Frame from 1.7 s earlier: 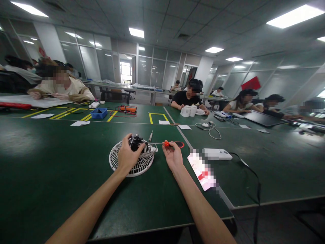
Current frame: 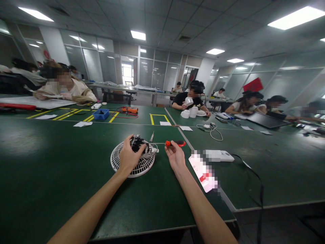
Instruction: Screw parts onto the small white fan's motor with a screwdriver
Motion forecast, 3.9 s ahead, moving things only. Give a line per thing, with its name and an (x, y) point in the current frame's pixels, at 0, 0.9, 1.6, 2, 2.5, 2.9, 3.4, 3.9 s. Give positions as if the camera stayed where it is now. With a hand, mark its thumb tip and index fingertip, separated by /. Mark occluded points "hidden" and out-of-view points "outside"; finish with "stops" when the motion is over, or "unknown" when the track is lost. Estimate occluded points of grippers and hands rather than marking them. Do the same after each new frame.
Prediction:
right hand: (170, 141)/(174, 143) (171, 149)/(175, 142) (174, 150)/(176, 138) (173, 139)/(175, 142) (170, 139)/(173, 143) (171, 142)/(174, 143) (170, 143)/(175, 143) (171, 147)/(176, 141)

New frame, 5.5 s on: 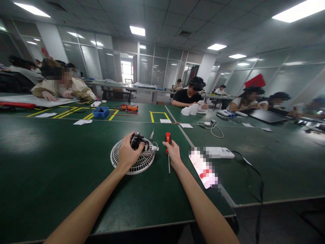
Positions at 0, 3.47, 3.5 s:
white fan grille with black motor: (134, 154) (35, 159) (35, 159)
left hand: (142, 142)/(134, 132) (74, 142)/(76, 139) (80, 142)/(82, 140)
right hand: (163, 142)/(165, 143) (163, 151)/(158, 147) (163, 151)/(158, 147)

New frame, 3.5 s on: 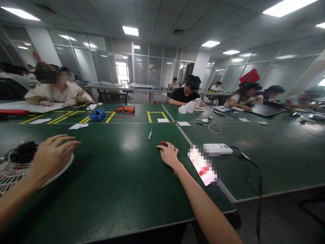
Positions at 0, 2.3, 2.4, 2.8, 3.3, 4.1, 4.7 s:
white fan grille with black motor: (28, 168) hidden hidden (114, 155) (134, 154) stops
right hand: (161, 150)/(157, 146) (141, 161)/(145, 150) (141, 161)/(146, 150) (150, 152)/(150, 141) (156, 144)/(150, 139) (142, 156)/(138, 153) (137, 161)/(136, 156)

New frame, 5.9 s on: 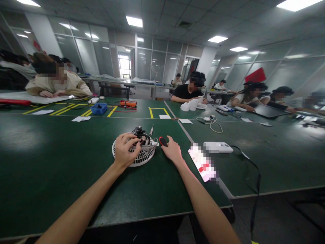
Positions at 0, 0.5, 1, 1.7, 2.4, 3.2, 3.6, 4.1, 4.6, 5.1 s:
orange and black screwdriver: (166, 146) (163, 140) (166, 136) (166, 136) (166, 136) (167, 136) (166, 136) (170, 137) stops
left hand: (138, 143)/(140, 140) (140, 143)/(140, 142) (140, 143)/(140, 143) (140, 143)/(139, 144) (140, 143)/(139, 144) (140, 143)/(142, 140) (139, 143)/(142, 140) (144, 145)/(145, 134) (141, 139)/(133, 126) (139, 138)/(134, 129)
right hand: (163, 146)/(166, 136) (162, 134)/(166, 133) (168, 131)/(173, 133) (169, 131)/(174, 132) (169, 131)/(175, 129) (170, 134)/(175, 132) (170, 135)/(175, 132) (173, 136)/(177, 138) stops

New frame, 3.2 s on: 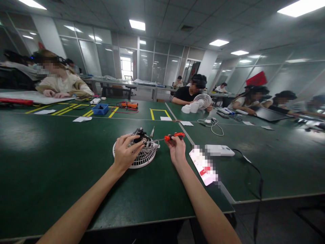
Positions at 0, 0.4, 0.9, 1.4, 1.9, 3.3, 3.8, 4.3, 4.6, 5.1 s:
left hand: (141, 144)/(143, 142) (140, 145)/(143, 142) (145, 147)/(147, 136) (142, 141)/(134, 127) (140, 140)/(135, 130) (141, 140)/(132, 129) (141, 140)/(132, 130) (144, 139)/(134, 130) (145, 139)/(135, 128) (150, 140)/(150, 126)
right hand: (171, 136)/(176, 134) (171, 137)/(176, 134) (175, 138)/(178, 140) (174, 138)/(179, 141) (175, 138)/(179, 141) (175, 139)/(180, 140) (174, 138)/(180, 140) (175, 136)/(178, 139) stops

